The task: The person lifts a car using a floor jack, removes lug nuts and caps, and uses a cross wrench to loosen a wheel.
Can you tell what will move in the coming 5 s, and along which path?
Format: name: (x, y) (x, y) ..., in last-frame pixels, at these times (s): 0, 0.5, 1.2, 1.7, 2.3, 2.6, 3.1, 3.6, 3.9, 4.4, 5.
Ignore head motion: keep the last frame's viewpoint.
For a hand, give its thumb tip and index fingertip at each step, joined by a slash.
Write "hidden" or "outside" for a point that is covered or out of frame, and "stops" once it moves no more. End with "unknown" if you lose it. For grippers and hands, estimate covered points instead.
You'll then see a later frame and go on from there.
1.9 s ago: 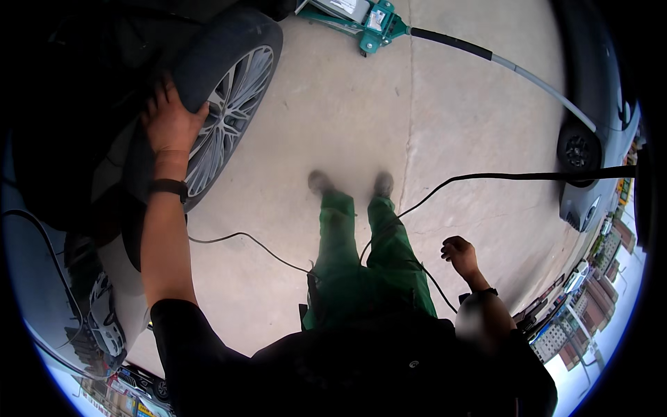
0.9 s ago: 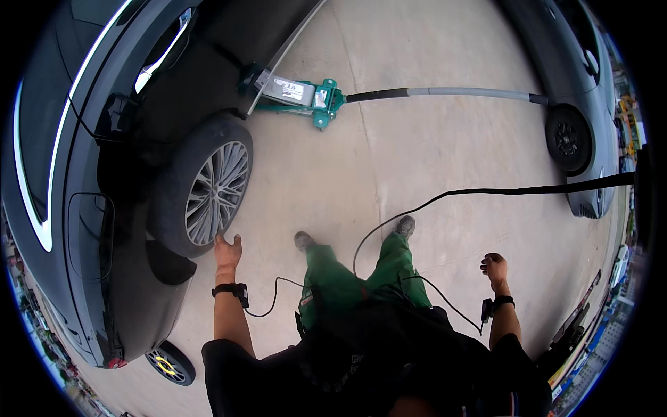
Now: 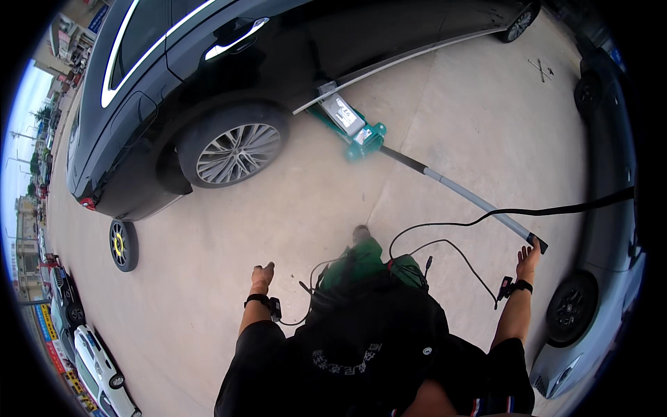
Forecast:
green floor jack with long grey handle: (364, 139) (406, 137) (405, 123) (408, 121) (411, 122) (414, 118) (410, 114) (417, 110) (434, 102) (414, 113) (410, 115)
left hand: (272, 263)/(261, 269) (413, 193)/(387, 169) (505, 138)/(500, 135) (503, 133)/(498, 131) (503, 131)/(498, 127) (504, 128)/(500, 126) (505, 135)/(498, 133) (503, 138)/(498, 134) unknown
right hand: (535, 238)/(533, 239) (540, 170)/(538, 168) (545, 114)/(541, 120) (543, 118)/(540, 122) (545, 120)/(541, 121) (545, 119)/(540, 122) (546, 120)/(543, 122) (545, 126)/(543, 128) (547, 129)/(546, 131) (548, 128)/(546, 128) (548, 122)/(546, 124)

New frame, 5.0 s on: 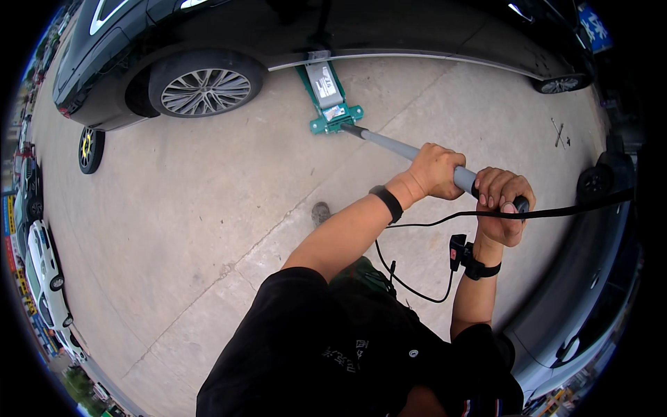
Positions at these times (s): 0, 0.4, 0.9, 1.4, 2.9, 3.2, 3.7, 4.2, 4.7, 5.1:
green floor jack with long grey handle: (335, 116) (339, 108) (329, 93) (418, 67) hidden hidden hidden (328, 104) stops
left hand: (458, 179)/(454, 173) (462, 183)/(457, 175) (465, 159)/(457, 154) (418, 126)/(418, 118) (552, 105)/(548, 103) (539, 118)/(539, 119) (563, 109)/(563, 111) (577, 120)/(574, 121) (551, 143)/(548, 141) (548, 142)/(546, 143)
right hand: (507, 207)/(505, 205) (524, 187)/(516, 190) (517, 173)/(509, 178) (437, 76)/(437, 85) (553, 282)/(555, 281) (581, 252)/(583, 251) (602, 205)/(602, 204) (593, 168)/(592, 168) (567, 149)/(567, 150) (563, 149)/(563, 148)

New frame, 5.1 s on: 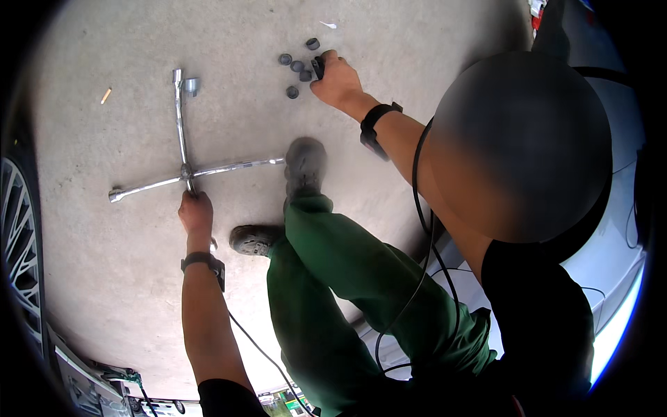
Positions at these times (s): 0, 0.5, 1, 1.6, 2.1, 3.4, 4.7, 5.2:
silver cross wrench: (187, 174) (193, 218) (211, 276) (310, 386) (331, 411) (301, 401) outside outside
black lug cap puller: (318, 68) (293, 52) (368, 80) (598, 300) hidden hidden outside hidden
silver socket adapter: (191, 85) (191, 85) (176, 100) hidden hidden outside hidden hidden
left hand: (198, 194)/(196, 196) (211, 232)/(216, 246) (235, 282)/(238, 294) (327, 370)/(331, 381) (336, 388)/(342, 393) (308, 391)/(313, 395) outside outside
right hand: (322, 80)/(331, 60) (292, 59)/(284, 46) (220, 84)/(214, 76) (611, 272)/(600, 254) unknown

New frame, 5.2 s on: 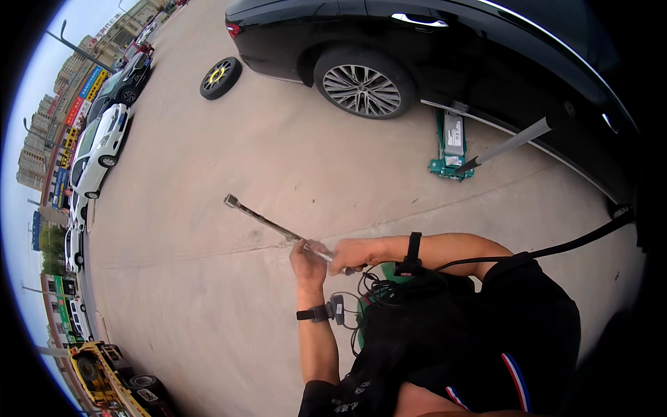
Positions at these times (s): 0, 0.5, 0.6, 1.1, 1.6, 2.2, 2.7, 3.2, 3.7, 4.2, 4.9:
silver cross wrench: (297, 241) (370, 160) (386, 159) (405, 193) (419, 205) (414, 204) (379, 144) stops
black lug cap puller: hidden hidden hidden hidden hidden hidden (388, 109) (372, 89) stops
left hand: (299, 240)/(308, 247) (242, 189)/(247, 191) (251, 170)/(255, 172) (319, 136)/(321, 140) (345, 159)/(347, 163) (379, 133)/(380, 136) (375, 112)/(377, 114) (362, 99)/(365, 100) stops
right hand: (333, 271)/(343, 271) (369, 187)/(375, 191) (384, 187)/(389, 192) (406, 205)/(405, 209) (389, 208)/(390, 216) (408, 201)/(413, 201) (384, 109)/(388, 108) (368, 91)/(370, 91) (365, 88)/(365, 91) (370, 87)/(374, 90) (374, 85)/(368, 86)

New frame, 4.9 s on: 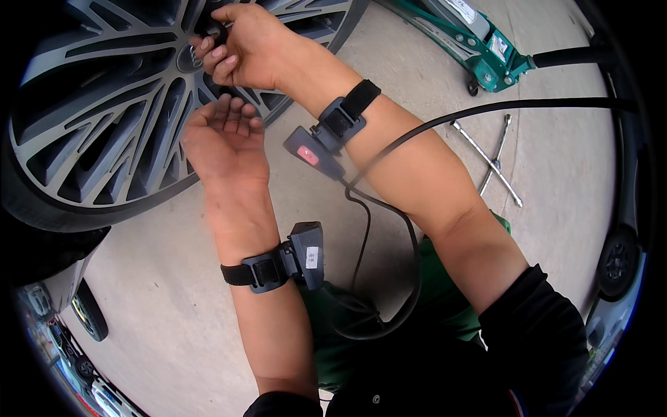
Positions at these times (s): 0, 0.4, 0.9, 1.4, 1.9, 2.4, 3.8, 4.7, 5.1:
black lug cap puller: (214, 31) (199, 32) (211, 62) (225, 86) (182, 60) hidden (181, 69) (391, 91) (348, 81)
dark grey lug nut cap: hidden hidden (192, 56) (168, 111) (171, 162) (160, 178) (171, 164) (211, 144) (249, 132)
left hand: (208, 109)/(226, 101) (199, 115)/(216, 107) (194, 122)/(210, 113) (175, 98)/(199, 78) (175, 145)/(184, 135) (165, 160)/(169, 152) (173, 154)/(177, 149) (204, 129)/(207, 122) (230, 120)/(238, 114)
right hand: (215, 19)/(198, 42) (201, 26)/(197, 39) (219, 58)/(218, 80) (216, 88)/(240, 88) (177, 60)/(203, 66) (166, 56)/(192, 54) (174, 58)/(176, 77) (396, 95)/(397, 88) (358, 86)/(352, 72)

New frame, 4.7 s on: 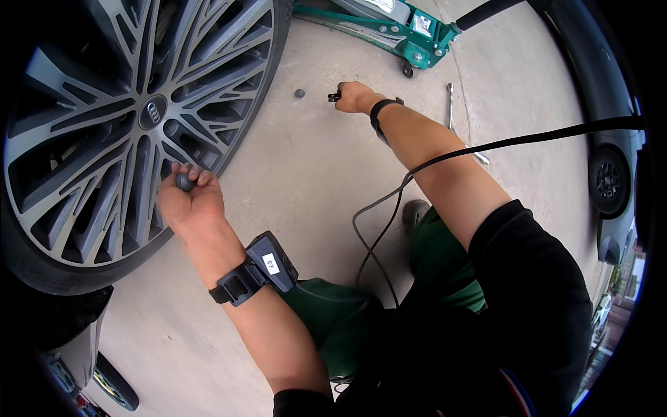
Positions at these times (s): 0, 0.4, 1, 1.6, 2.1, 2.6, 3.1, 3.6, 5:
black lug cap puller: (335, 97) (294, 99) (283, 80) (412, 88) (234, 66) (158, 139) (151, 136) (145, 137) (142, 165)
dark grey lug nut cap: (184, 181) (213, 162) (322, 81) (418, 104) (417, 107) (414, 114) stops
dark grey lug nut cap: (299, 94) (297, 89) hidden hidden hidden (410, 107) stops
left hand: (176, 172)/(176, 165) (196, 159)/(201, 152) (295, 96)/(264, 83) (308, 84)/(275, 81) (259, 106)/(234, 115) (239, 227)/(221, 236) (252, 216)/(231, 221) (255, 218)/(236, 225) (253, 220)/(246, 222)
right hand: (340, 99)/(340, 93) (304, 100)/(296, 90) (272, 94)/(271, 100) (415, 94)/(416, 95) (246, 64)/(254, 80) (161, 148)/(170, 136) (145, 149)/(156, 149) (143, 145)/(161, 146) (136, 165)/(159, 156)

